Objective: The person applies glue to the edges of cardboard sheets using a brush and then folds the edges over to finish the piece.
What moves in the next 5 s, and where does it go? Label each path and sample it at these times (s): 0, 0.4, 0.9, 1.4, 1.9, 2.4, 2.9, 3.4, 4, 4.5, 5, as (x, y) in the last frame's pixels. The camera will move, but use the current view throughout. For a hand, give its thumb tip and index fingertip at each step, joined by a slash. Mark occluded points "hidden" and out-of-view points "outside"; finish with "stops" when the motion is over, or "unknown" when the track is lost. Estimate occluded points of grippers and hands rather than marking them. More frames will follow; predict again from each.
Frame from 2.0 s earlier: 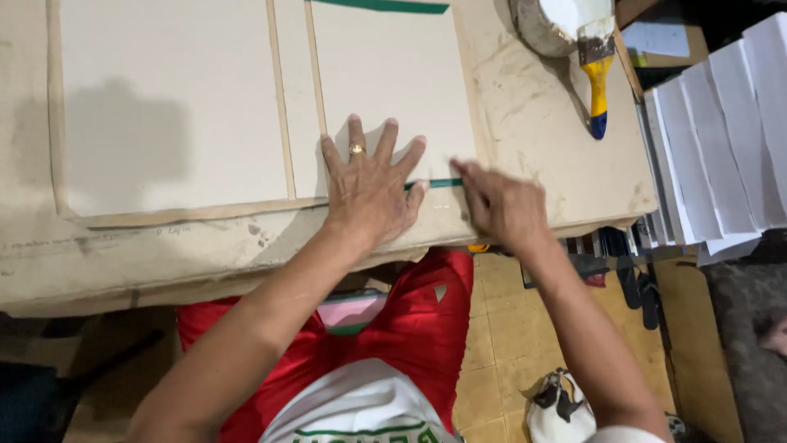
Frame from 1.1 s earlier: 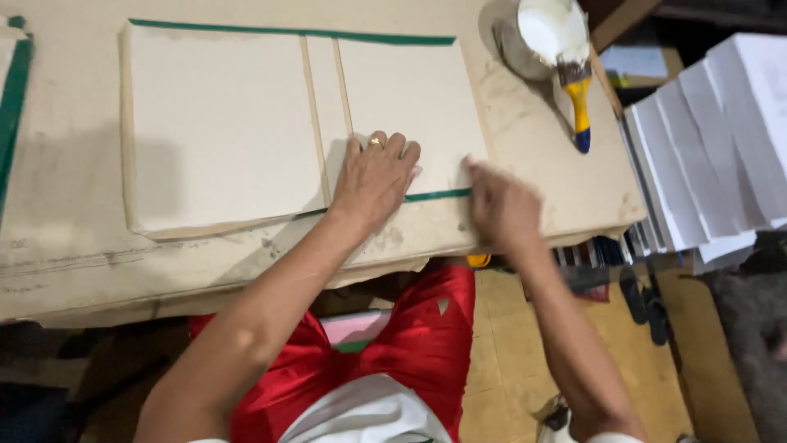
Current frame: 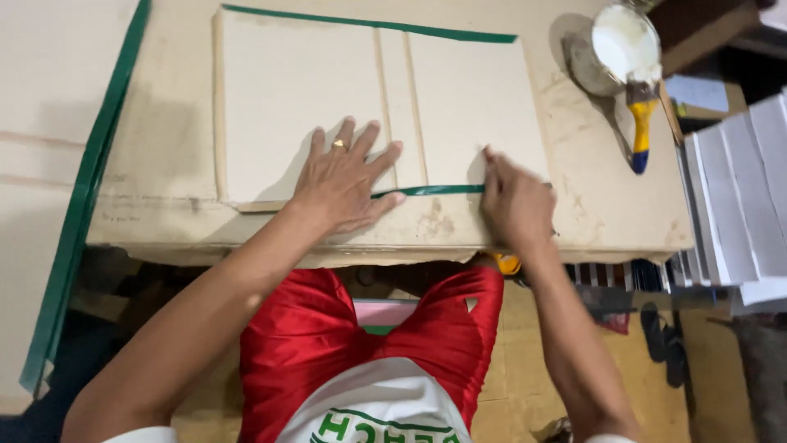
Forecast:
green-edged cardboard book cover: (381, 108) (381, 108) (367, 102) (359, 97) (359, 97) (359, 97) (359, 97) (359, 97) (361, 91) (373, 91) (379, 92)
red flat folding tool: (488, 154) (426, 189) (405, 173) (358, 203) (345, 177) (374, 158) (364, 154) (302, 189) (369, 157) (411, 153) (449, 131)
left hand: (404, 195)/(400, 150) (387, 184)/(398, 149) (351, 197)/(361, 159) (310, 204)/(317, 159) (275, 211)/(279, 162) (259, 224)/(261, 168) (254, 221)/(260, 166) (263, 212)/(263, 165) (281, 203)/(260, 155) (268, 191)/(270, 151) (275, 173)/(277, 148)
right hand: (481, 179)/(474, 164) (424, 241)/(425, 202) (405, 190)/(399, 173) (364, 235)/(357, 210) (352, 198)/(341, 175) (370, 183)/(360, 154) (366, 178)/(364, 158) (317, 216)/(299, 187) (372, 177)/(367, 158) (416, 172)/(413, 156) (451, 148)/(444, 130)

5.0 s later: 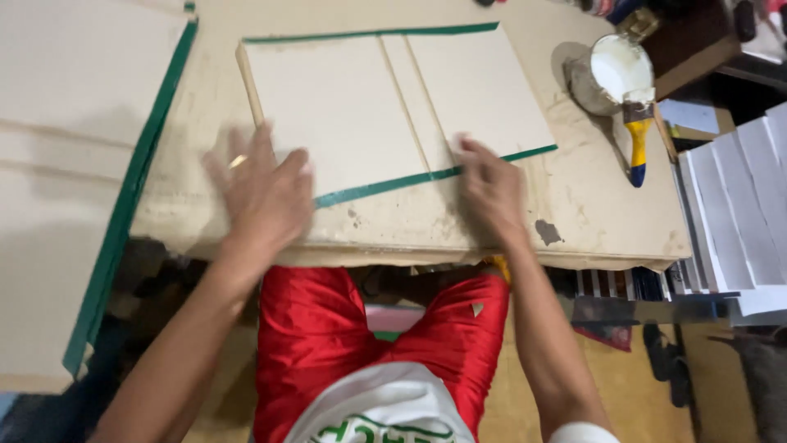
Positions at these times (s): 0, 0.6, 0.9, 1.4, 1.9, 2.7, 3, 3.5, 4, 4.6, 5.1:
green-edged cardboard book cover: (400, 108) (402, 105) (402, 105) (402, 105) (402, 105) (402, 105) (402, 105) (402, 105) (397, 112) (378, 141) outside
red flat folding tool: (462, 144) (466, 146) (452, 154) (567, 142) (514, 149) (523, 138) (545, 151) (314, 194) (474, 158) (556, 163) (557, 162)
left hand: (304, 179)/(306, 158) (423, 201)/(426, 179) (435, 206)/(441, 179) (445, 197)/(451, 177) (448, 194)/(454, 175) (448, 200)/(455, 173) (352, 219)/(360, 205) (288, 238)/(294, 214) (301, 243)/(301, 223) (284, 245)/(288, 245) (53, 386)/(57, 376)
right hand: (464, 159)/(458, 143) (466, 158)/(462, 141) (453, 168)/(451, 153) (570, 154)/(563, 146) (516, 156)/(508, 149) (524, 148)/(523, 139) (548, 161)/(540, 152) (323, 218)/(305, 192) (475, 171)/(470, 162) (555, 172)/(556, 166) (558, 168)/(559, 169)

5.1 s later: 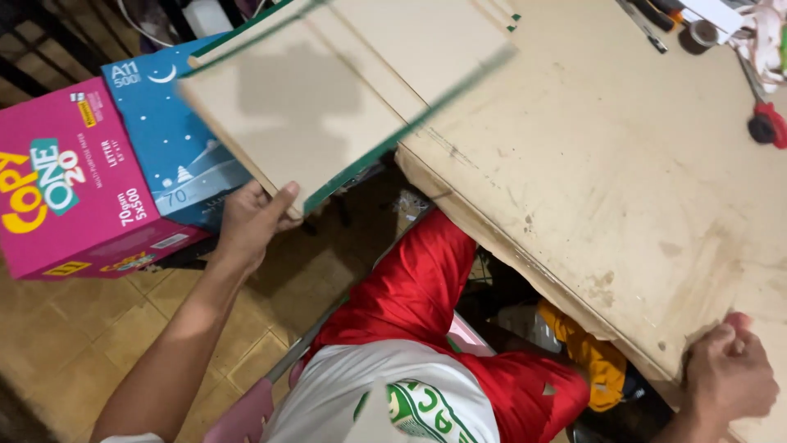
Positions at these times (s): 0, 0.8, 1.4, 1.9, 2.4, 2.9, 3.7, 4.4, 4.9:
green-edged cardboard book cover: (344, 80) (323, 105) (347, 205) (372, 227) (587, 178) (629, 155) (578, 232) (619, 207) (620, 213)
stack of green-edged cardboard covers: (357, 55) (333, 113) (359, 190) (381, 217) (597, 172) (639, 149) (586, 232) (625, 209) (621, 219)
red flat folding tool: (737, 322) (729, 348) stops
left hand: (294, 186)/(293, 184) (287, 193)/(264, 168) (267, 211)/(233, 158) (244, 246)/(199, 172) (440, 89)/(425, 37) (513, 66)/(505, 45) (522, 313)/(527, 311) (501, 250)/(496, 218) (500, 234)/(501, 224)
right hand: (735, 327)/(733, 330) (617, 306)/(616, 320) (487, 290)/(486, 281) (493, 306)/(491, 299) (722, 340)/(773, 314) (724, 321)/(726, 328) (571, 375)/(576, 360) (641, 356)/(649, 349) (655, 364)/(651, 356)

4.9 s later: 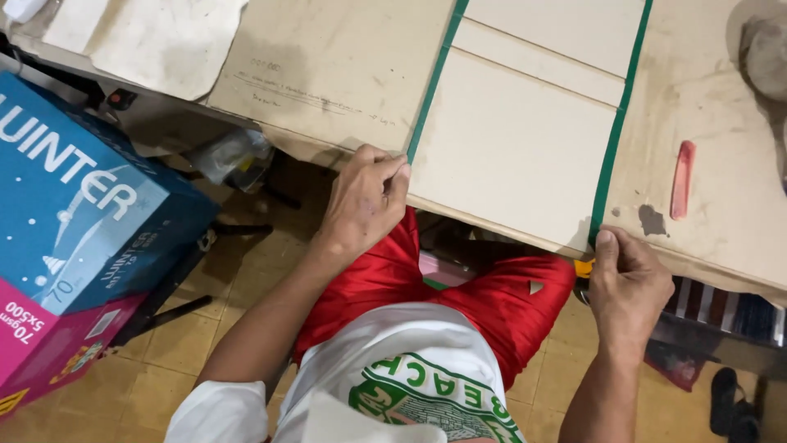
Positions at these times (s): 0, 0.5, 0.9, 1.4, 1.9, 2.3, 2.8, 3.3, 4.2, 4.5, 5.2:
green-edged cardboard book cover: (531, 86) (536, 64) (537, 78) (542, 68) (541, 60) (539, 50) (542, 52) (544, 66) (546, 58) (541, 67) (544, 57)
left hand: (405, 173)/(406, 159) (413, 147)/(388, 169) (416, 152)/(413, 142) (412, 150)/(406, 137) (415, 143)/(415, 134) (414, 131)/(415, 122) (420, 138)/(415, 126) stops
right hand: (608, 236)/(604, 228) (599, 213)/(613, 205) (596, 220)/(614, 212) (587, 218)/(611, 207) (608, 217)/(634, 202) (597, 204)/(616, 195) (598, 206)/(619, 193) (596, 206)/(624, 192) (599, 203)/(622, 193) (591, 198)/(618, 192) (611, 201)/(628, 194)

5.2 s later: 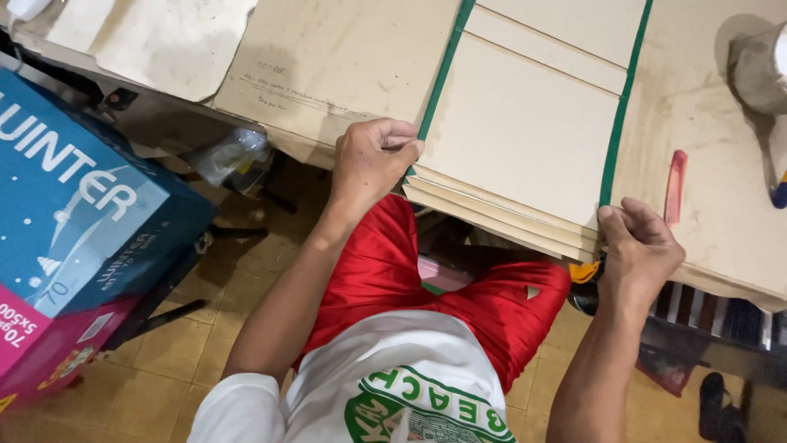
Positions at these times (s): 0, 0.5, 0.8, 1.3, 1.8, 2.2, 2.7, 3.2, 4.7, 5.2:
green-edged cardboard book cover: (541, 68) (537, 61) (536, 68) (533, 69) (540, 60) (541, 63) (542, 48) (538, 32) (540, 44) (532, 45)
stack of green-edged cardboard covers: (529, 101) (527, 104) (525, 110) (520, 111) (527, 104) (527, 105) (531, 85) (526, 76) (529, 85) (520, 88)
yellow and blue handled brush: (781, 187) (781, 187) (781, 187) (781, 187) (781, 187) (781, 187) (781, 187) (781, 187) (781, 187) outside
left hand: (421, 145)/(417, 133) (428, 137)/(421, 121) (421, 139)/(420, 121) (420, 140)/(417, 122) (424, 140)/(419, 124) (421, 141)/(422, 127) (422, 141)/(421, 123) (426, 118)/(422, 98) (426, 125)/(424, 131) (468, 143)/(477, 132)
right hand: (605, 207)/(621, 201) (602, 200)/(614, 193) (591, 198)/(615, 190) (588, 201)/(612, 191) (595, 202)/(610, 195) (595, 204)/(612, 196) (588, 202)/(617, 188) (594, 172)/(621, 157) (606, 183)/(608, 168) outside

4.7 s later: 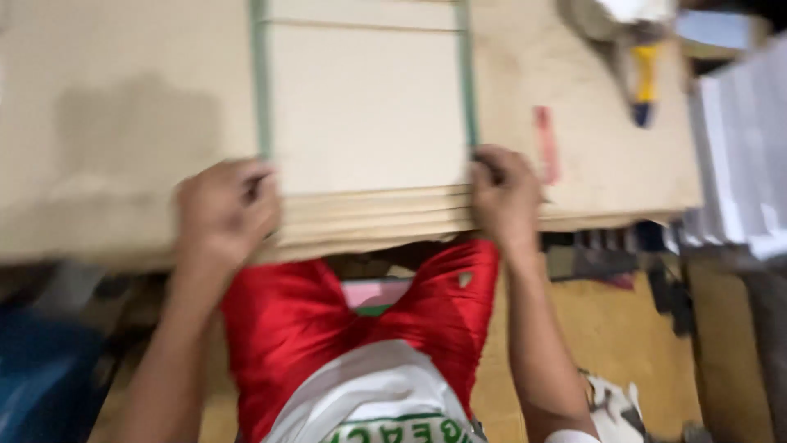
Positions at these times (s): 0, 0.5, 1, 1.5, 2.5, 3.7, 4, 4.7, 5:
yellow and blue handled brush: (644, 59) (647, 57) (707, 14) (708, 61) (710, 151) (494, 213) (430, 250) (459, 187) (479, 195)
left hand: (268, 181)/(273, 185) (317, 189)/(324, 171) (361, 190)/(332, 139) (359, 192)/(332, 139) (356, 180)/(346, 115) (347, 185)/(339, 113) (346, 186)/(339, 113) (335, 182)/(338, 116) (333, 183)/(337, 113)
right hand: (479, 169)/(476, 153) (660, 56)/(643, 55) (701, 14)/(723, 4) unknown

